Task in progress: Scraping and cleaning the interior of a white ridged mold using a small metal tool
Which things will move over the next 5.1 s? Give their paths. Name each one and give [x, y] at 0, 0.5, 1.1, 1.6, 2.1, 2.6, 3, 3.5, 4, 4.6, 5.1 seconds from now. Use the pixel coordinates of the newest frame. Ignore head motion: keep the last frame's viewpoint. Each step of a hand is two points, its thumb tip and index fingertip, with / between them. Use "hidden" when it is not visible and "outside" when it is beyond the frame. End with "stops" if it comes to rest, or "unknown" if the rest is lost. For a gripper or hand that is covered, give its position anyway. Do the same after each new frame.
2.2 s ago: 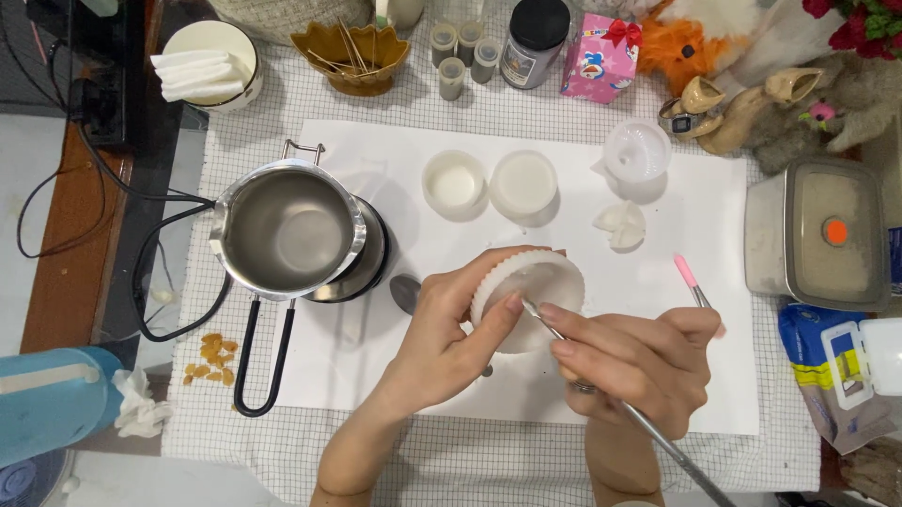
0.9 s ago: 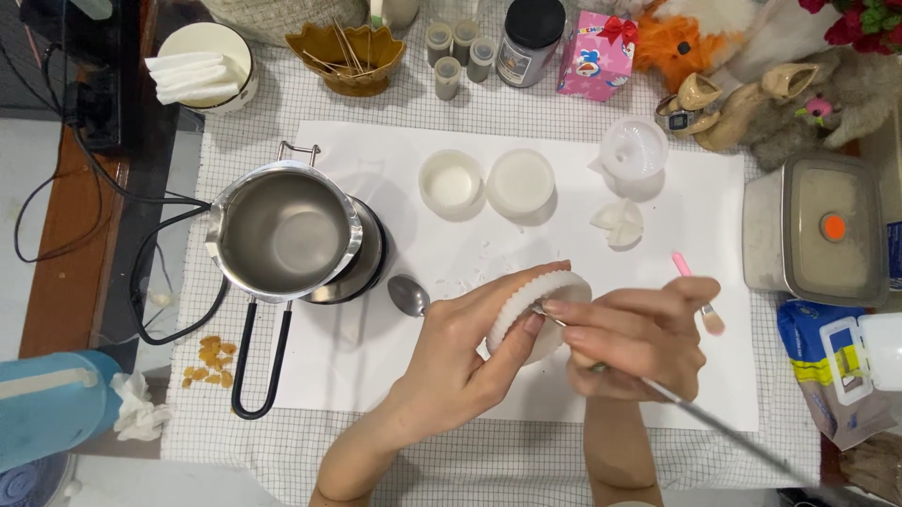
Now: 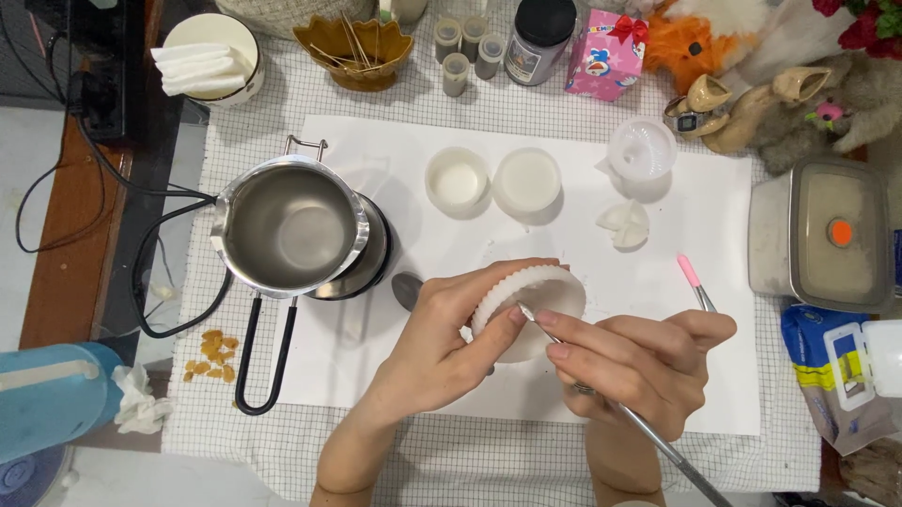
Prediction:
long thin metal scraping tool: [630, 414] [612, 425] [602, 415] [683, 369] [629, 405] [607, 413] [609, 409] [683, 353] [608, 405] [596, 415] [591, 405]
left hand: [518, 307]/[554, 268] [521, 314]/[559, 273] [527, 311]/[561, 274] [531, 303]/[561, 261] [520, 294]/[548, 258] [521, 303]/[547, 261] [531, 306]/[552, 263] [531, 301]/[558, 265] [512, 295]/[535, 250] [521, 305]/[540, 259] [527, 304]/[546, 254]
right hand: [578, 389]/[562, 345] [580, 363]/[558, 354] [567, 345]/[549, 339] [597, 292]/[560, 302] [579, 350]/[558, 330] [576, 363]/[554, 339] [573, 353]/[552, 338] [594, 319]/[566, 304] [590, 356]/[558, 342] [570, 379]/[557, 355] [569, 343]/[555, 339]

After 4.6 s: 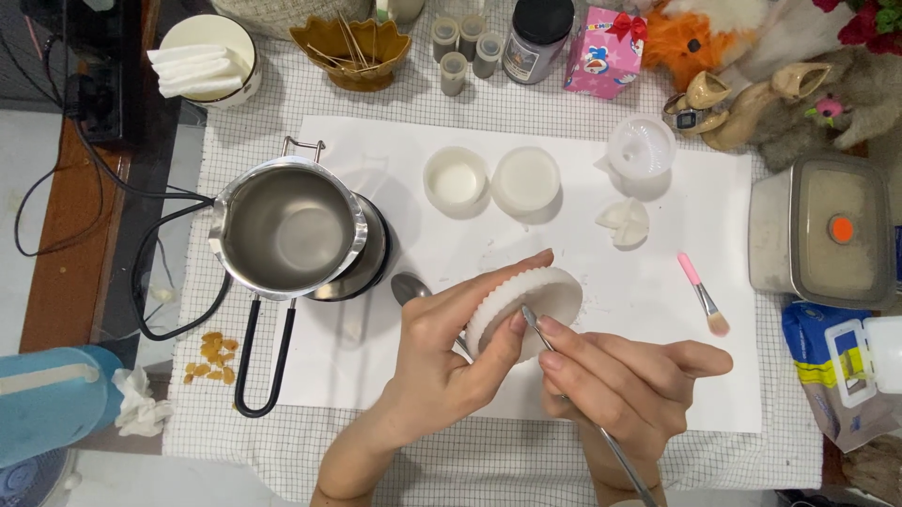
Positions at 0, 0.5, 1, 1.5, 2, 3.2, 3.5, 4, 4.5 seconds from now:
white ridged round mold: [524, 314] [532, 310] [520, 318] [508, 305] [512, 305] [523, 303] [515, 306] [522, 321] [528, 327]
long thin metal scraping tool: [598, 422] [592, 413] [691, 349] [615, 407] [602, 410] [662, 408] [624, 409] [604, 424] [617, 423]
left hand: [520, 312]/[539, 266] [527, 310]/[545, 260] [524, 307]/[553, 281] [506, 296]/[524, 259] [509, 303]/[529, 262] [523, 297]/[537, 264] [518, 299]/[529, 266] [524, 315]/[533, 290] [533, 323]/[546, 295]
right hand: [570, 386]/[558, 361] [570, 350]/[555, 345] [611, 303]/[583, 315] [569, 358]/[547, 332] [563, 395]/[545, 343] [581, 362]/[577, 334] [574, 380]/[557, 334] [573, 383]/[552, 357] [572, 372]/[559, 353]

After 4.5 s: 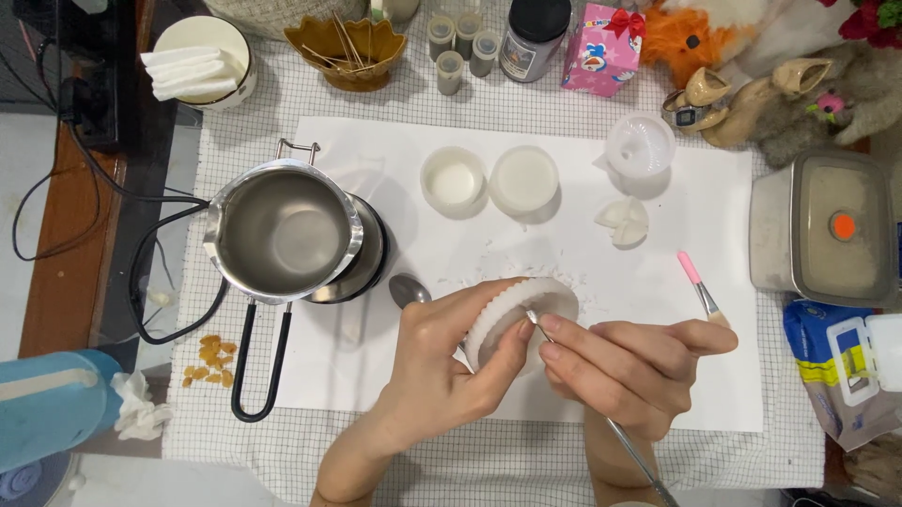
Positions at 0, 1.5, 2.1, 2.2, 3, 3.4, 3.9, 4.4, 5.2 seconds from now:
white ridged round mold: [521, 325] [508, 314] [502, 316] [496, 306] [493, 325] [496, 330] [505, 337] [503, 299] [499, 315]
long thin metal scraping tool: [610, 421] [596, 412] [664, 380] [648, 400] [614, 412] [614, 412] [679, 400] [657, 389] [637, 395]
left hand: [526, 321]/[539, 293] [514, 303]/[521, 298] [509, 306]/[527, 297] [504, 294]/[513, 291] [503, 307]/[509, 313] [508, 314]/[506, 327] [513, 326]/[513, 338] [509, 283]/[526, 251] [505, 298]/[525, 260]
right hand: [565, 370]/[553, 351] [559, 363]/[542, 340] [592, 304]/[543, 315] [587, 326]/[553, 328] [559, 351]/[541, 339] [561, 349]/[544, 340] [593, 315]/[542, 325] [582, 332]/[584, 322] [575, 334]/[561, 319]

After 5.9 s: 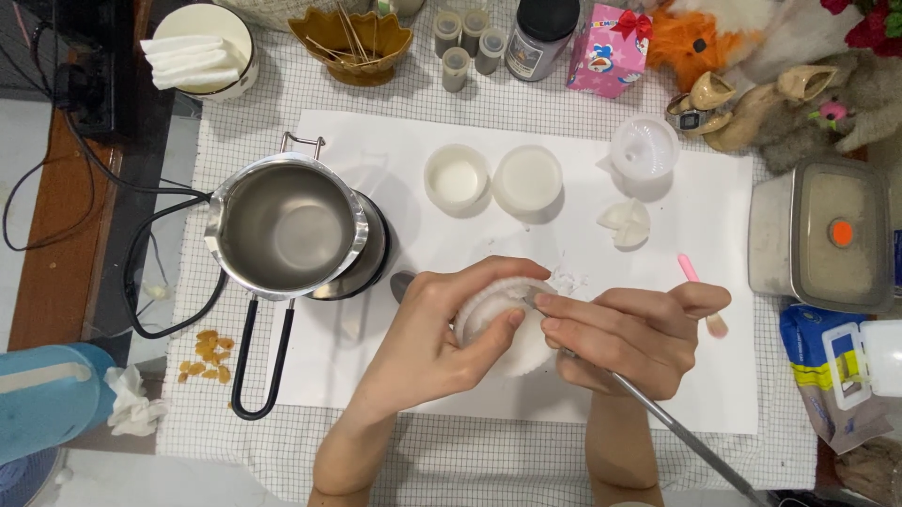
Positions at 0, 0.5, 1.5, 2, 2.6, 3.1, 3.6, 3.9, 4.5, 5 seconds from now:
white ridged round mold: [510, 325] [535, 290] [596, 335] [567, 314] [589, 370] [585, 374] [550, 368] [546, 379] [526, 359] [508, 328]
long thin metal scraping tool: [645, 401] [673, 413] [782, 379] [781, 404] [765, 434] [745, 429] [703, 422] [697, 413] [580, 442] [678, 372]
left hand: [517, 314]/[546, 279] [532, 281]/[550, 240] [608, 417]/[616, 244] [616, 396]/[544, 260] [615, 440]/[615, 311] [575, 505]/[618, 291] [457, 430]/[596, 325] [484, 427]/[596, 334] [465, 356]/[581, 316] [433, 337]/[557, 275]
right hand: [578, 331]/[558, 318] [623, 385]/[605, 348] [744, 371]/[683, 358] [690, 395]/[657, 370] [726, 436]/[661, 406] [693, 401]/[651, 409] [638, 410]/[602, 397] [632, 406]/[593, 404] [562, 418]/[546, 414] [639, 363]/[589, 358]

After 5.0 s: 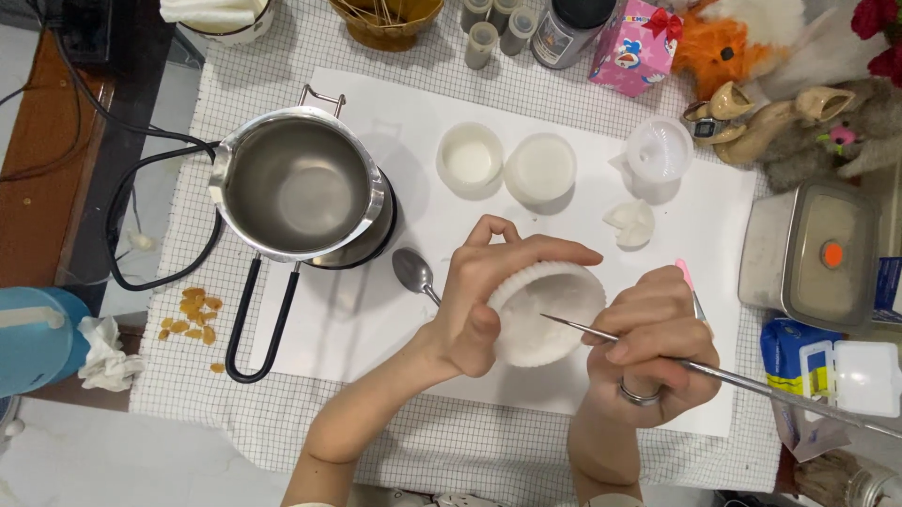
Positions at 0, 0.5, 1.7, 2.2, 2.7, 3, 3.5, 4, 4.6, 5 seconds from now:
long thin metal scraping tool: [712, 372] [702, 397] [635, 419] [639, 416] [681, 397] [675, 399] [696, 403] [653, 400] [667, 409] [641, 414]
left hand: [483, 314]/[590, 266] [499, 348]/[600, 284] [506, 347]/[591, 285] [448, 319]/[570, 262] [470, 354]/[586, 272] [476, 351]/[591, 272] [505, 364]/[588, 273] [457, 354]/[575, 256] [452, 348]/[575, 259] [438, 359]/[577, 262]
right hand: [676, 360]/[615, 350] [652, 385]/[599, 368] [586, 402]/[548, 374] [588, 401]/[565, 371] [622, 378]/[605, 364] [629, 387]/[613, 371] [621, 373]/[598, 361] [574, 365]/[558, 351] [626, 407]/[604, 366] [597, 422]/[584, 376]

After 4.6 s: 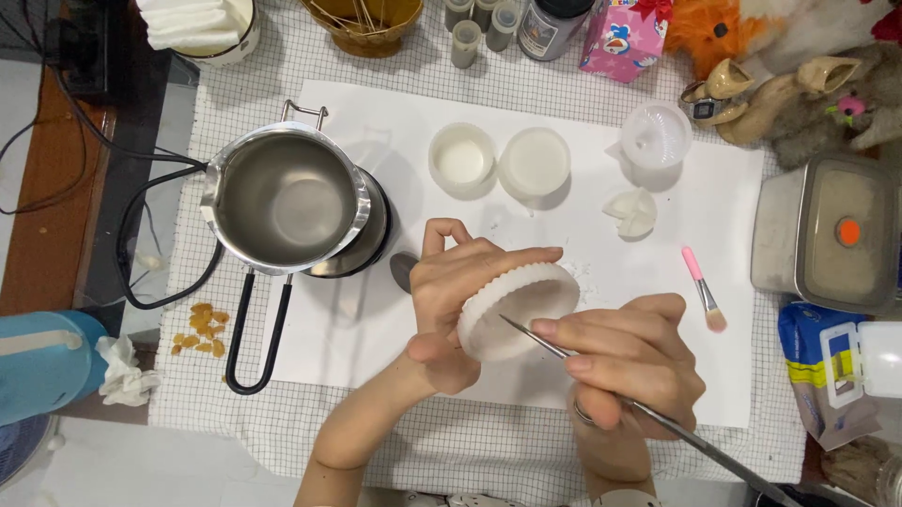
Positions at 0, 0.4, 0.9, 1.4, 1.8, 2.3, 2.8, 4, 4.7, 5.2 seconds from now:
white ridged round mold: [519, 311] [514, 314] [513, 313] [520, 315] [516, 322] [525, 328] [536, 327] [505, 310] [525, 317] [521, 314]
long thin metal scraping tool: [645, 410] [621, 416] [623, 410] [667, 402] [661, 410] [652, 418] [666, 416] [623, 408] [637, 418] [532, 428]
left hand: [415, 359]/[554, 260] [402, 371]/[553, 262] [406, 367]/[558, 263] [429, 386]/[563, 264] [414, 390]/[564, 272] [450, 406]/[567, 276] [456, 416]/[576, 279] [391, 348]/[549, 259] [447, 397]/[567, 272] [436, 381]/[560, 266]
right hand: [601, 409]/[585, 367] [575, 425]/[564, 378] [585, 419]/[570, 380] [611, 398]/[589, 368] [618, 413]/[590, 382] [596, 406]/[577, 381] [591, 394]/[575, 378] [584, 405]/[564, 365] [576, 406]/[557, 370] [488, 405]/[496, 389]

